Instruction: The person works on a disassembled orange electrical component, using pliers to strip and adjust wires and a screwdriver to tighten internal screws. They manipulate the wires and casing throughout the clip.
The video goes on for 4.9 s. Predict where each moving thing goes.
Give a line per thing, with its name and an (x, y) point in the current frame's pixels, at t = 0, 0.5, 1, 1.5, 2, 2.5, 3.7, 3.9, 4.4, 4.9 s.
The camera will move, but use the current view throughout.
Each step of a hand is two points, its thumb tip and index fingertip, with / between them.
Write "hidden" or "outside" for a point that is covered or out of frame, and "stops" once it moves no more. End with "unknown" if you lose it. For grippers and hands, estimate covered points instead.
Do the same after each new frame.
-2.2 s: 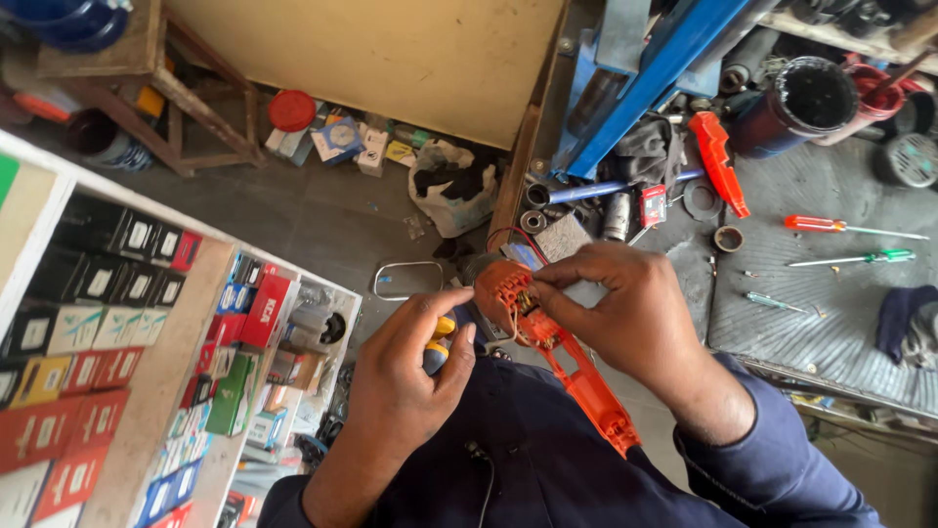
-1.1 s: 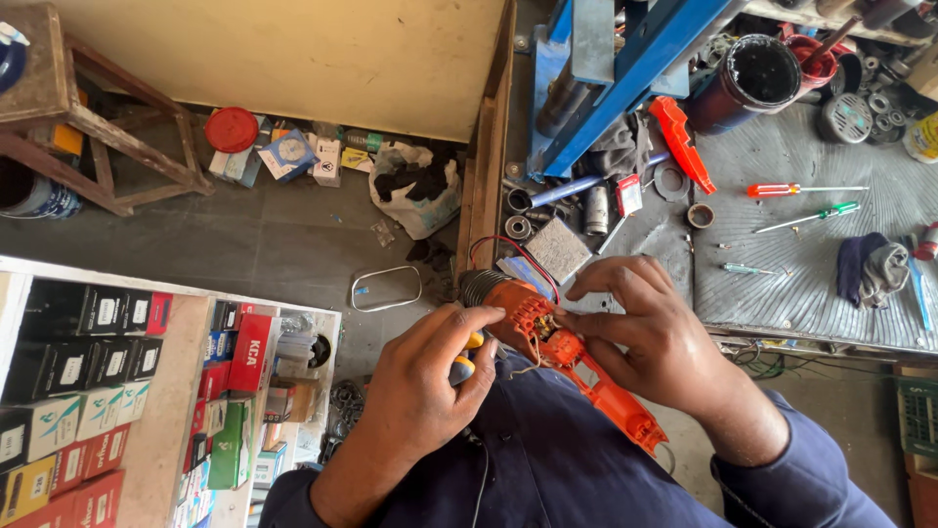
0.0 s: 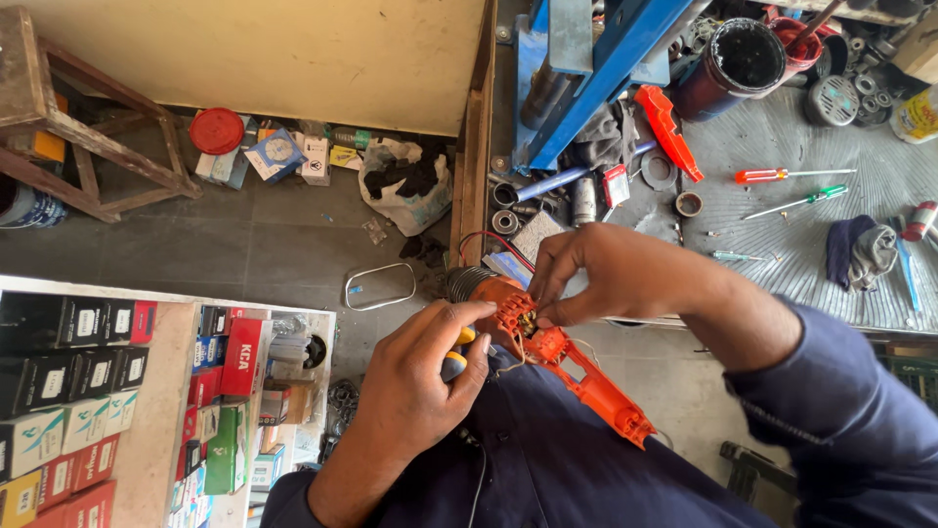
yellow-handled pliers: (457, 352) (428, 359) (427, 356) (566, 449) (751, 333) (808, 265) (794, 261) stops
left hand: (487, 339)/(485, 306) (460, 347)/(458, 313) (483, 363)/(486, 315) (578, 469)/(590, 377) (727, 439)/(753, 373) (529, 339)/(527, 299) outside outside outside/(730, 523) outside/(696, 525)
right hand: (550, 327)/(545, 319) (550, 318)/(554, 296) (544, 321)/(538, 286) outside/(625, 410) (747, 359)/(760, 336) (801, 276)/(826, 253) (807, 478)/(780, 425) outside/(787, 500) outside outside

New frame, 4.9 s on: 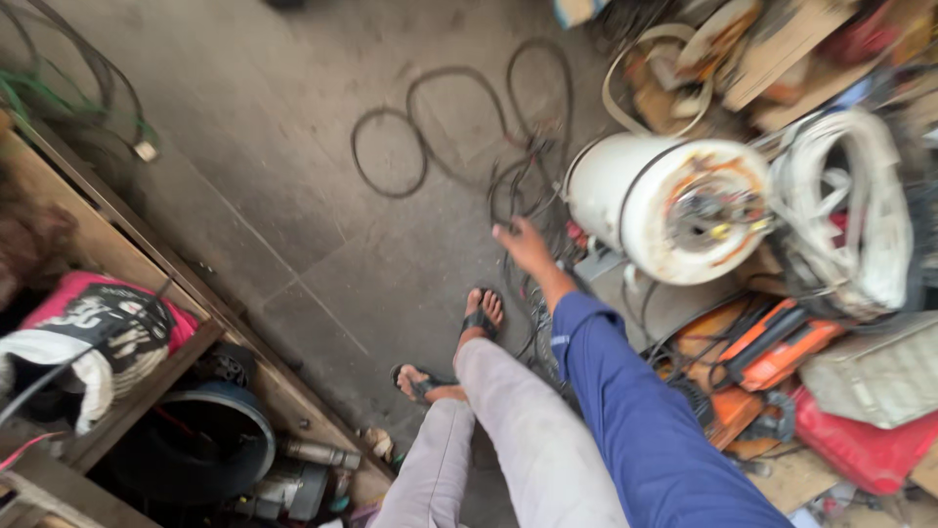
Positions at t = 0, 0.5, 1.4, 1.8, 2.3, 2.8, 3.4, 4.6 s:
power cord with grey switch: (513, 183) (524, 209) outside hidden outside outside outside outside
left hand: (472, 318)/(456, 292) (493, 327)/(459, 288) unknown
right hand: (455, 197)/(496, 176) (520, 164)/(513, 181) unknown

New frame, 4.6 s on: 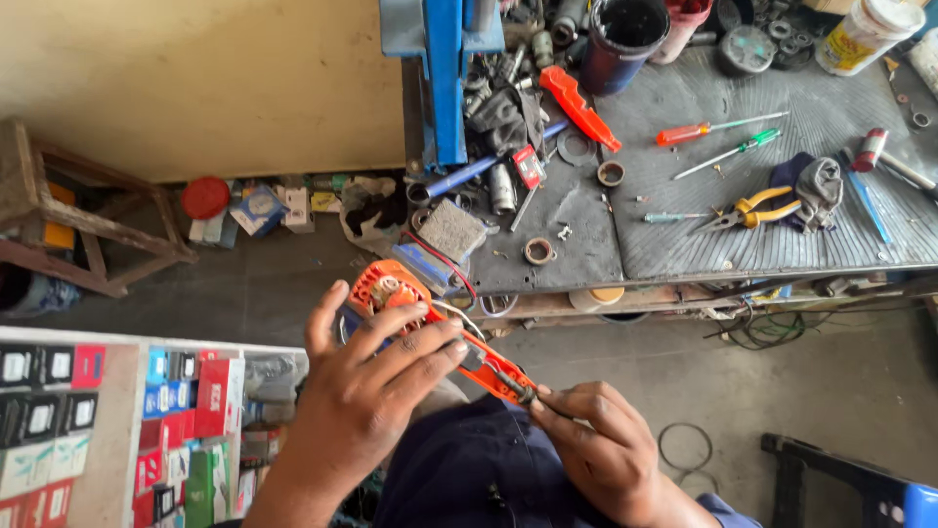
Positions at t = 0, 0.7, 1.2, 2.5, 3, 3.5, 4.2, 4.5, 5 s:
power cord with grey switch: (501, 377) (501, 377) (481, 373) (519, 391) (488, 370) (486, 372) (496, 367) (489, 360) (497, 376)
left hand: (439, 368)/(457, 348) (356, 327)/(368, 297) outside (443, 430)/(450, 392) (494, 397)/(511, 378) (490, 386)/(501, 372) (589, 426)/(560, 393) (619, 419)/(611, 404) (526, 435)/(533, 432)
right hand: (535, 414)/(537, 403) (552, 382)/(562, 343) (494, 383)/(505, 347) (436, 354)/(444, 365) (518, 378)/(500, 380) (511, 382)/(494, 391) (576, 383)/(531, 334) (608, 420)/(554, 369) (571, 239)/(558, 221)

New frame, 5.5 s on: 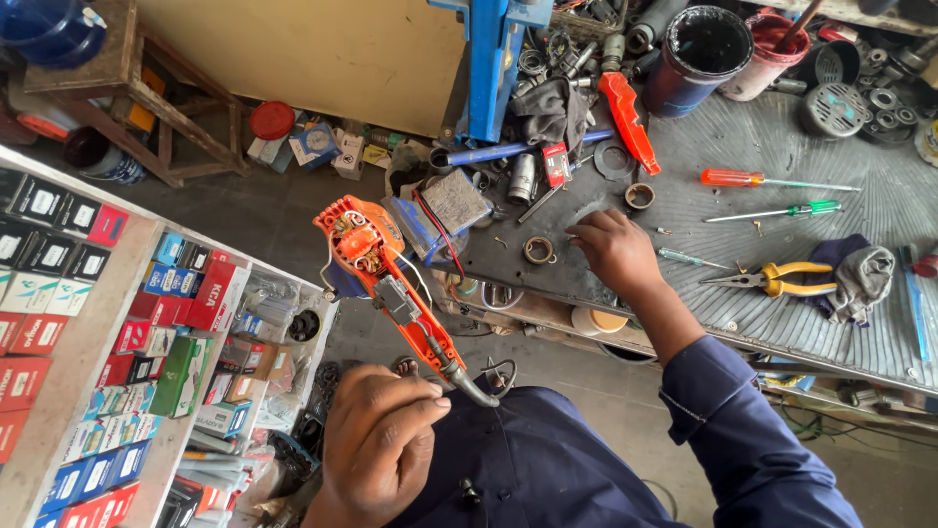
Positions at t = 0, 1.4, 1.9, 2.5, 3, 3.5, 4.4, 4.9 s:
small metal cable clamp: (573, 238) (579, 250) (527, 406) (486, 404) (436, 350) stops
left hand: (428, 402)/(438, 400) (468, 410)/(484, 407) (522, 425)/(513, 399) (488, 436)/(474, 414) (430, 371)/(426, 355) (431, 367)/(423, 347) stops
right hand: (569, 238)/(565, 226) (576, 257)/(581, 248) (530, 418)/(559, 393) (498, 420)/(499, 401) (457, 362)/(449, 345) (455, 359)/(448, 342) (457, 364)/(445, 342) (446, 363)/(447, 340)

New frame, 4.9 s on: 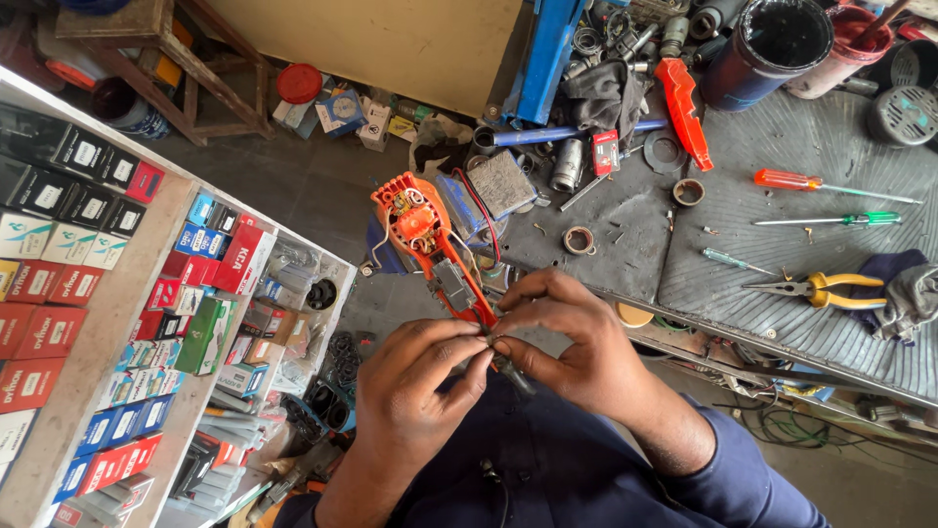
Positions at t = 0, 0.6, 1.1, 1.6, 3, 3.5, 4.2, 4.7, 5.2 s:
orange-handled screwdriver: (813, 183) (813, 183) (813, 183) (821, 184) (729, 440) (702, 440) (676, 440) (651, 459) (691, 495)
green-handled screwdriver: (846, 220) (846, 220) (846, 220) (874, 213) (826, 218) stops
left hand: (486, 351)/(478, 335) (468, 365)/(468, 344) (479, 361)/(476, 335) (479, 367)/(472, 336) (506, 359)/(536, 351) (496, 352)/(532, 355) (480, 376)/(511, 363) (495, 376)/(506, 358) (482, 365)/(507, 363)
right hand: (500, 353)/(503, 330) (583, 309)/(595, 296) (870, 178)/(926, 202) (787, 189)/(780, 138) outside outside outside outside outside

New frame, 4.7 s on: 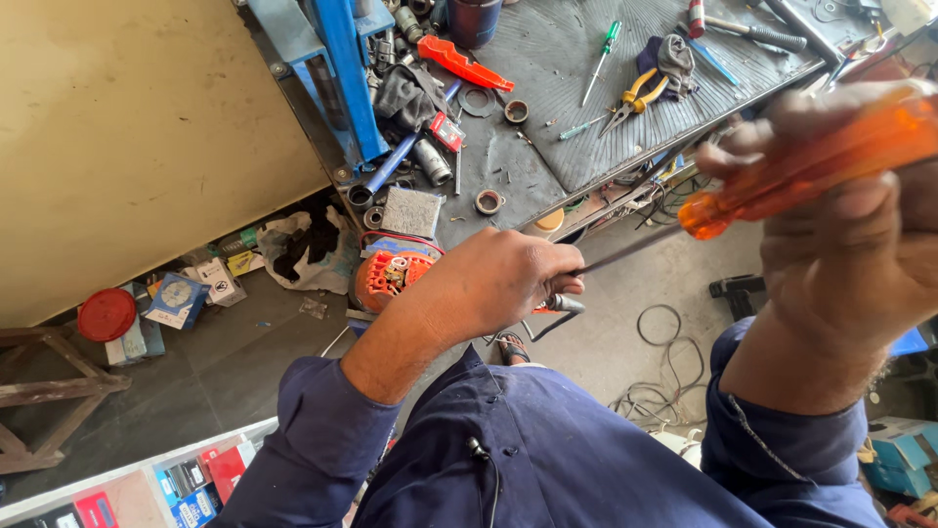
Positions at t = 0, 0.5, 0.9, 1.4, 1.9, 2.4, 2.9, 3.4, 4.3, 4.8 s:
orange-handled screwdriver: (708, 214) (730, 220) (728, 229) (727, 223) (723, 229) (723, 256) (713, 274) (741, 287) hidden hidden
left hand: (570, 291)/(565, 275) (553, 297)/(566, 278) (552, 297)/(565, 280) (551, 294)/(562, 282) (558, 299)/(567, 282) (568, 312)/(576, 298) (568, 319)/(572, 304) (572, 316)/(567, 306) (911, 438)/outside (447, 167)/(442, 159)
right hand: (859, 180)/(842, 119) (841, 164)/(853, 134) (818, 198)/(824, 161) (783, 195)/(825, 149) (803, 209)/(831, 168) (849, 252)/(835, 195) (744, 265)/(809, 209) (802, 307)/(837, 228) (620, 393)/(612, 321) (548, 312)/(542, 307)

